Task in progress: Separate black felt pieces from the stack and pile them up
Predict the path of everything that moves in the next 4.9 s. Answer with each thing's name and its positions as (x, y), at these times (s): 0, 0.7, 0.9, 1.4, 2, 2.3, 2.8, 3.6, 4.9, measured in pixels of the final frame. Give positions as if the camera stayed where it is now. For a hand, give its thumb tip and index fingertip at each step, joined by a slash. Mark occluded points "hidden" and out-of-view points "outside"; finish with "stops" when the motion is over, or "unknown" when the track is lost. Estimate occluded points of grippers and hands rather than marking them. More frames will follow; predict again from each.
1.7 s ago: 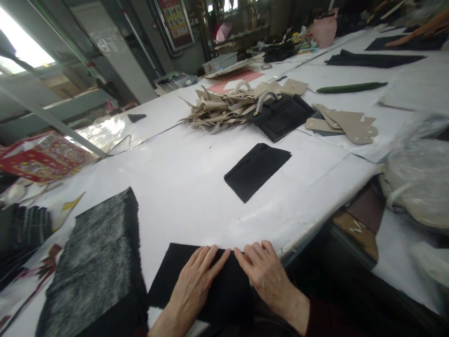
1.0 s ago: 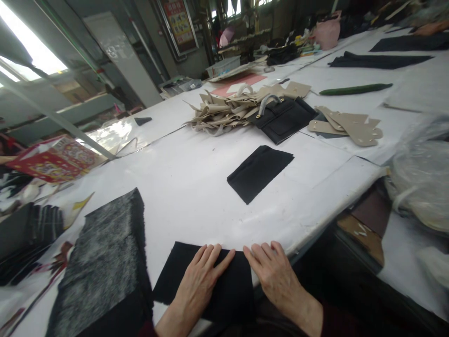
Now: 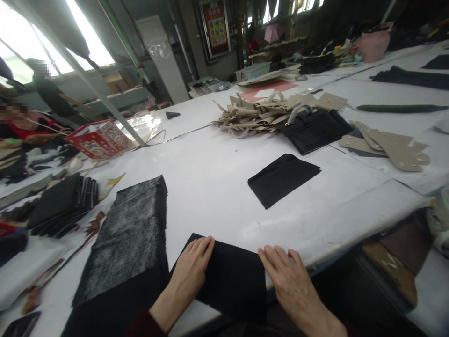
black felt piece: (226, 278) (252, 249) (285, 197) (283, 181) stops
black felt piece: (116, 305) (116, 305) (116, 305) (116, 305) outside outside outside (214, 287) (209, 270)
left hand: (201, 256)/(216, 241) (231, 237)/(233, 237) (259, 190)/(260, 193) (257, 177)/(253, 170) (138, 289)/(144, 289) (133, 291)/(136, 289) unknown
right hand: (278, 271)/(259, 251) (280, 235)/(266, 226) (295, 172)/(285, 170) (284, 159)/(278, 155) (205, 238)/(203, 236) (152, 281)/(140, 292) (153, 282)/(143, 291) (210, 249)/(212, 246) (210, 246)/(198, 241)

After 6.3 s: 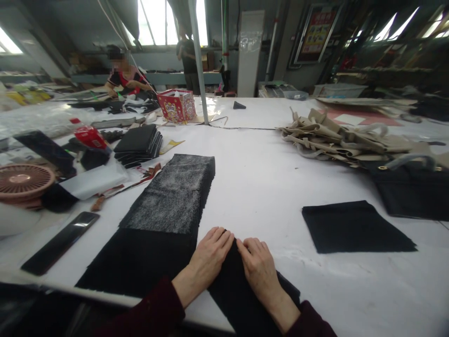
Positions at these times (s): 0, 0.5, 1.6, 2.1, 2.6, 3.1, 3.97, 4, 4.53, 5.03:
black felt piece: (242, 290) (246, 299) (276, 317) (289, 323) (302, 326) (311, 323) (314, 323) (314, 323) (304, 318) (303, 320)
left hand: (226, 247)/(236, 236) (224, 252)/(240, 238) (237, 262)/(258, 255) (243, 269)/(266, 264) (251, 278)/(279, 272) (255, 281)/(284, 277) (266, 290)/(298, 290) (266, 290)/(298, 290) (251, 282)/(279, 279) (247, 255)/(245, 256)
right hand: (244, 249)/(236, 241) (255, 259)/(245, 249) (278, 281)/(268, 268) (291, 293)/(280, 278) (297, 299)/(289, 288) (305, 306)/(297, 294) (322, 321)/(310, 311) (324, 322)/(312, 312) (315, 327)/(303, 296) (313, 301)/(297, 280)

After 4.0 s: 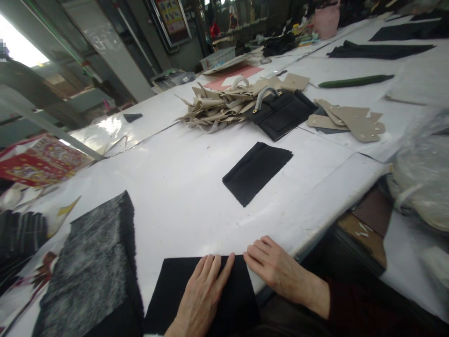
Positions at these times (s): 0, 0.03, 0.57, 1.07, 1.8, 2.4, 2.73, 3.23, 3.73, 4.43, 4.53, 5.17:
black felt piece: (210, 298) (210, 298) (212, 295) (212, 291) (257, 176) (254, 171) stops
black felt piece: (116, 323) (116, 323) (116, 323) (116, 323) (116, 323) (116, 323) outside outside outside (207, 277) (207, 275) (202, 278)
left hand: (214, 278)/(234, 255) (213, 278)/(234, 255) (198, 286)/(219, 259) (184, 266)/(185, 267) (233, 171)/(233, 172) (111, 321)/(111, 320) outside outside outside (171, 267)/(179, 259) (173, 265)/(180, 255) (169, 262)/(176, 241)
right hand: (252, 263)/(247, 261) (253, 263)/(248, 261) (252, 271)/(236, 257) (239, 256)/(223, 252) (257, 145)/(252, 148) (225, 214)/(221, 209) (123, 321)/(117, 333) (125, 321)/(111, 334) (114, 305)/(124, 310) (188, 245)/(185, 247) (188, 247)/(183, 247) (189, 253)/(176, 249)

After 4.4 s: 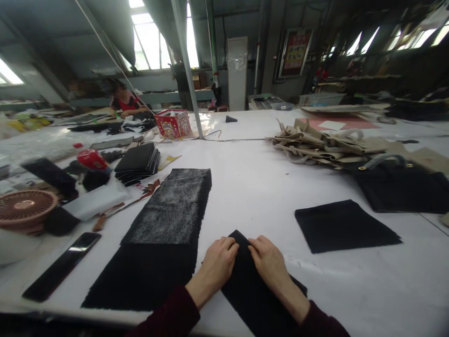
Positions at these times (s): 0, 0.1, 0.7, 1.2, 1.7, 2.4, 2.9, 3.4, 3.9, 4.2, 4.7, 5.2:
black felt piece: (247, 286) (247, 283) (244, 276) (243, 274) (242, 274) (250, 288) (254, 296) (260, 300) (263, 300) stops
left hand: (234, 252)/(240, 251) (236, 251)/(242, 248) (231, 246)/(243, 234) (231, 245)/(241, 233) (233, 244)/(240, 233) (233, 254)/(248, 240) (237, 259)/(252, 246) (245, 263)/(262, 254) (241, 261)/(263, 255) (241, 266)/(262, 255) (248, 270)/(274, 264) (255, 276)/(281, 271)
right hand: (253, 246)/(247, 245) (253, 248)/(246, 244) (253, 253)/(243, 242) (252, 253)/(241, 242) (252, 253)/(243, 243) (257, 255)/(248, 247) (272, 270)/(262, 259) (285, 281)/(274, 268) (292, 290)/(282, 277) (294, 291)/(283, 277) (300, 296)/(287, 280) (303, 297)/(291, 283)

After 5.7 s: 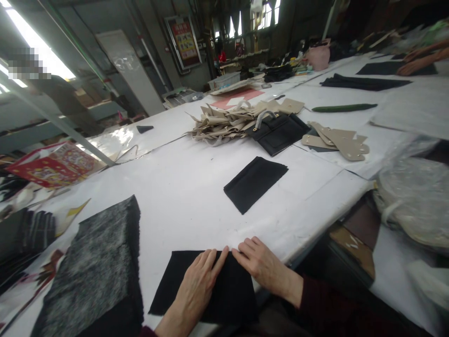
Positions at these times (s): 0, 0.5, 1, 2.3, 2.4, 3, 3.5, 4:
black felt piece: (214, 287) (212, 288) (211, 288) (218, 261) (223, 256) (256, 197) (253, 186) (256, 181)
left hand: (207, 271)/(227, 249) (211, 271)/(231, 252) (213, 271)/(234, 251) (195, 260)/(193, 265) unknown
right hand: (240, 259)/(233, 253) (245, 259)/(237, 252) (255, 258)/(246, 255) (243, 261)/(229, 245) (254, 248)/(241, 240) (266, 175)/(262, 174) (261, 157)/(257, 152) (240, 210)/(237, 210)

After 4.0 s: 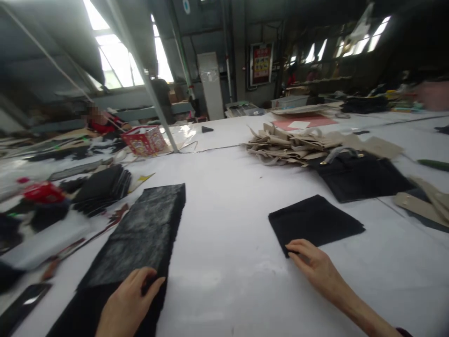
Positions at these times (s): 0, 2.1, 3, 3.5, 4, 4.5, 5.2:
black felt piece: (91, 314) outside (209, 309) (205, 305) (207, 296) (206, 294) (206, 299)
left hand: (163, 275)/(159, 275) (102, 306)/(115, 296) (205, 274)/(210, 267) (204, 263)/(213, 247) stops
right hand: (293, 253)/(287, 251) (176, 267)/(173, 276) (221, 256)/(216, 254) (219, 263)/(214, 254) stops

